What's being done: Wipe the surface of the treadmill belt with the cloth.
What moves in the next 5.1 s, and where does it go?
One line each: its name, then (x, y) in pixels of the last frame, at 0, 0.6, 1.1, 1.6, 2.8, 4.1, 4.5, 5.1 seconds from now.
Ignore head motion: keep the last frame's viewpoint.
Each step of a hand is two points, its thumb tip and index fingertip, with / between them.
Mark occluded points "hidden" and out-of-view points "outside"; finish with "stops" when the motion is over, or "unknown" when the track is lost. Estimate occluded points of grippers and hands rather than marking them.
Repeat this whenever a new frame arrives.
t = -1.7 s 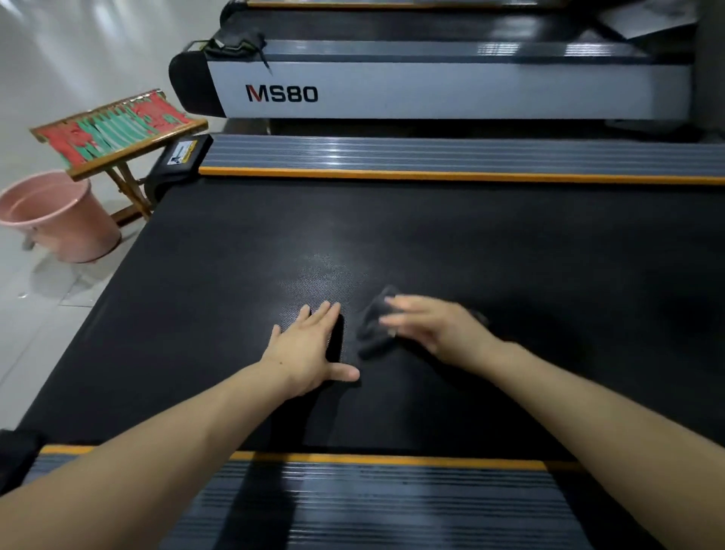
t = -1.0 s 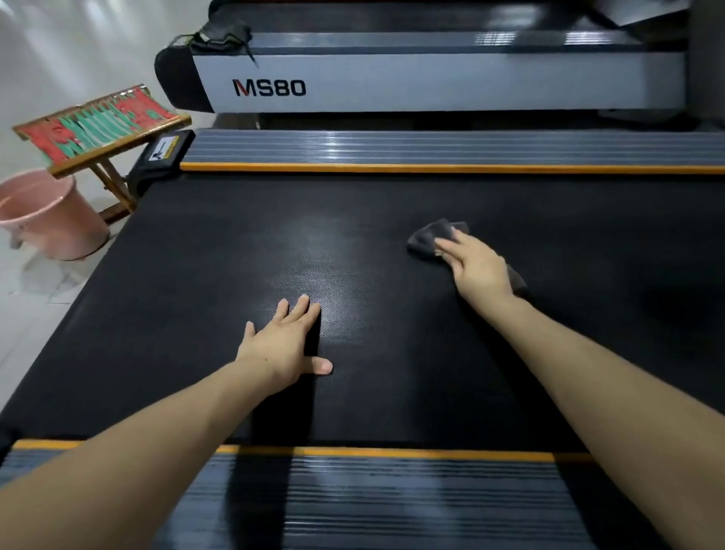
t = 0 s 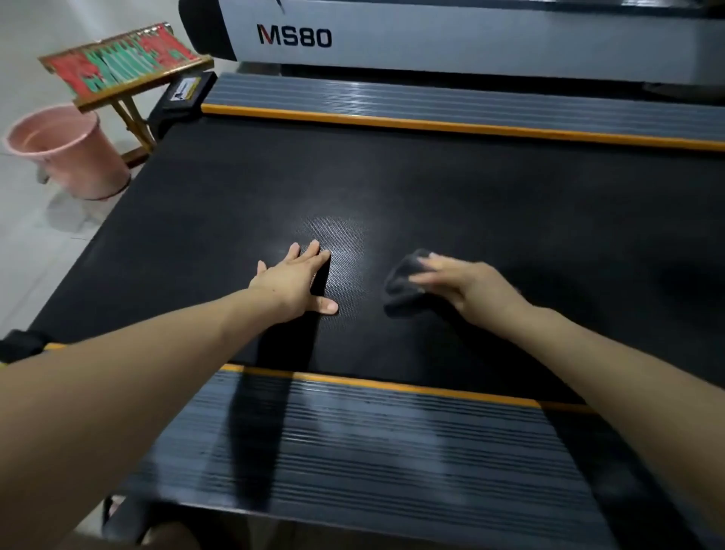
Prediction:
dark gray cloth: (408, 282) (370, 327) (375, 346) (358, 350) (290, 268) (280, 130) (248, 163) (254, 126)
left hand: (336, 307)/(326, 248) (273, 310)/(279, 292) (263, 318)/(272, 299) (258, 320)/(264, 303) (235, 261)/(243, 249) (214, 178)/(220, 168) (209, 174)/(213, 161) (188, 179)/(192, 166)
right hand: (430, 290)/(413, 280) (398, 329)/(380, 320) (405, 358)/(384, 351) (388, 369)/(368, 364) (310, 271)/(300, 263) (290, 135)/(286, 130) (260, 164)/(255, 158) (262, 128)/(261, 121)

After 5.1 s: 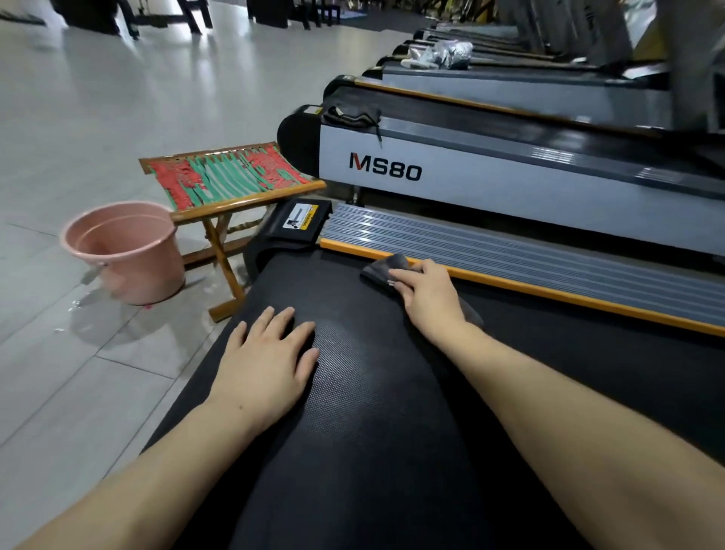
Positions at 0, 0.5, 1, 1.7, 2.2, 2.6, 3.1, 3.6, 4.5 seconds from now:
dark gray cloth: (386, 273) (354, 269) (311, 281) (273, 250) (271, 260) (200, 358) (211, 427) (252, 475) (378, 326)
left hand: (315, 345)/(312, 320) (279, 348)/(277, 328) (263, 348)/(253, 319) (256, 349)/(240, 322) (201, 369)/(204, 351) (152, 392)/(158, 370) (172, 388)/(174, 360) (229, 379)/(223, 352) (320, 414)/(311, 375)
right hand: (398, 278)/(395, 269) (361, 279)/(359, 269) (316, 290)/(312, 280) (279, 258)/(275, 250) (279, 266)/(276, 257) (223, 355)/(211, 340) (236, 419)/(220, 404) (273, 499)/(256, 478) (387, 337)/(380, 321)

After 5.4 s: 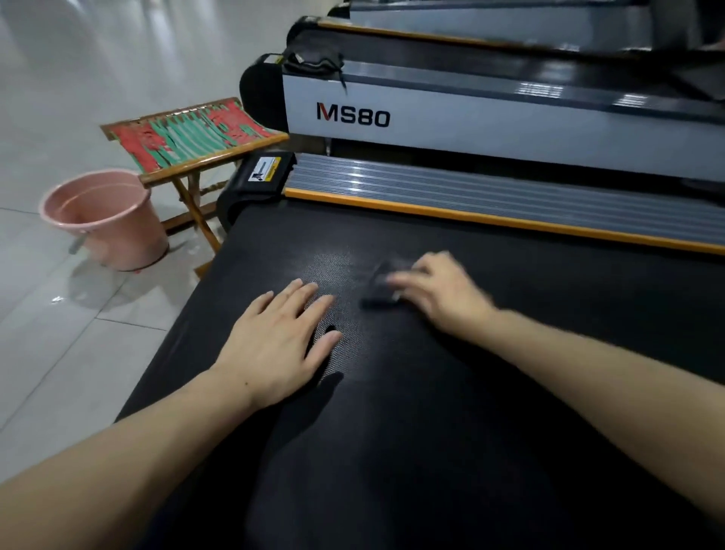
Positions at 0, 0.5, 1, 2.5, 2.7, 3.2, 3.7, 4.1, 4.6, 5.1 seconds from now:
dark gray cloth: (386, 285) (410, 334) (417, 379) (455, 422) (460, 499) outside (454, 545) (305, 503) (432, 539) outside
left hand: (334, 331)/(326, 299) (364, 344)/(353, 314) (380, 358)/(366, 322) (401, 498)/(376, 438) (403, 500)/(378, 444) (357, 544)/(333, 479) outside/(301, 487) outside/(246, 506) outside/(233, 519) outside
right hand: (401, 287)/(389, 274) (428, 330)/(412, 319) (442, 384)/(423, 369) (482, 432)/(463, 408) (490, 513)/(461, 489) outside outside/(451, 539) (327, 501)/(310, 488) outside/(434, 545) outside

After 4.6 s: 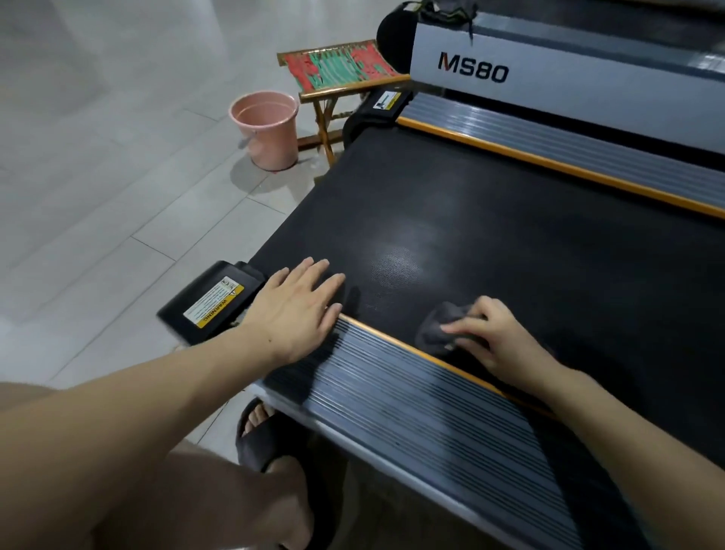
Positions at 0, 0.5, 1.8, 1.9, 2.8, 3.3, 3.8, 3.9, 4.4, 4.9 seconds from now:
dark gray cloth: (443, 328) (431, 330) (287, 221) (322, 188) (312, 270) (323, 283) (380, 310) (398, 318) (407, 321) (565, 390)
left hand: (338, 303)/(339, 272) (326, 318)/(323, 291) (247, 276)/(246, 268) (245, 276)/(245, 266) (240, 274)/(241, 271) (250, 281)/(245, 272) (285, 289)/(283, 271) (302, 299)/(301, 279) (355, 330)/(351, 307) (461, 378)/(460, 349)
right hand: (455, 341)/(443, 330) (440, 350)/(426, 339) (300, 224)/(293, 216) (327, 195)/(324, 187) (316, 285)/(303, 279) (329, 300)/(312, 295) (383, 331)/(365, 323) (401, 337)/(385, 330) (406, 339)/(392, 332) (576, 394)/(558, 388)

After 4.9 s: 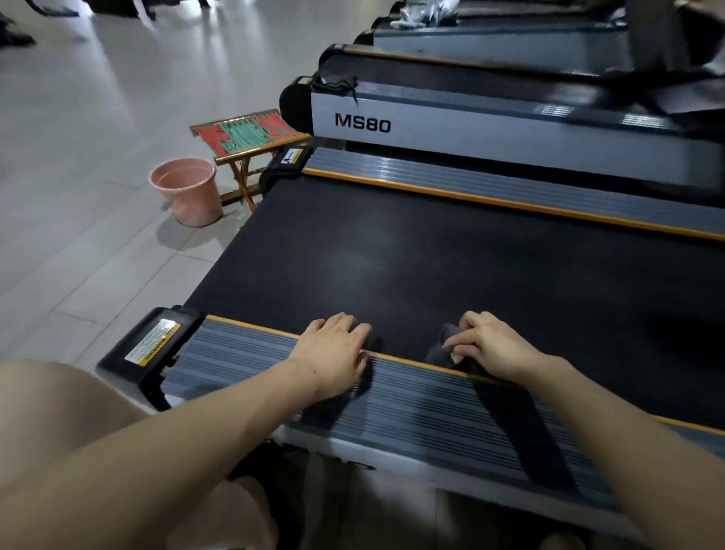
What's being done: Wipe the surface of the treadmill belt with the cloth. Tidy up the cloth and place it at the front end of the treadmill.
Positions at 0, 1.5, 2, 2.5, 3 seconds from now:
dark gray cloth: (446, 347) (355, 414) (328, 419) (283, 400) (284, 382)
left hand: (366, 352)/(365, 332) (321, 369)/(331, 351) (319, 365)/(321, 369) (250, 344)/(256, 345) (253, 326)/(246, 336)
right hand: (453, 348)/(442, 347) (397, 364)/(397, 362) (356, 399)/(357, 371) (349, 382)/(350, 362) (330, 339)/(331, 325)

